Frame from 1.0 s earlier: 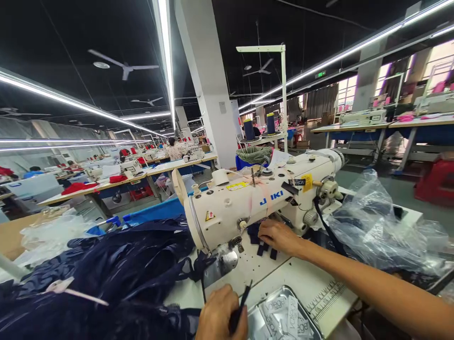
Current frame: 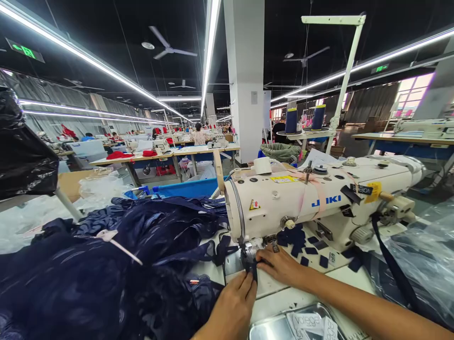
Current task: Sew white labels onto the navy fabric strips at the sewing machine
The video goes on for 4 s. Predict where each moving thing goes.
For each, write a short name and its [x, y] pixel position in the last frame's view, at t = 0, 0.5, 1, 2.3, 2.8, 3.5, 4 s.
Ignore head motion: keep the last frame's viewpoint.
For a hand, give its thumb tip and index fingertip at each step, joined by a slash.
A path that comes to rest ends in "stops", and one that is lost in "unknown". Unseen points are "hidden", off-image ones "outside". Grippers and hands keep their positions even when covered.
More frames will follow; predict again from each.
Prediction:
left hand: [247, 304]/[257, 284] [253, 303]/[258, 286] [248, 305]/[257, 292] [250, 299]/[253, 264] [252, 302]/[254, 264] [240, 269]/[244, 273] [252, 299]/[253, 268]
right hand: [260, 263]/[257, 263] [254, 261]/[253, 268] [251, 259]/[253, 266] [264, 266]/[250, 261] stops

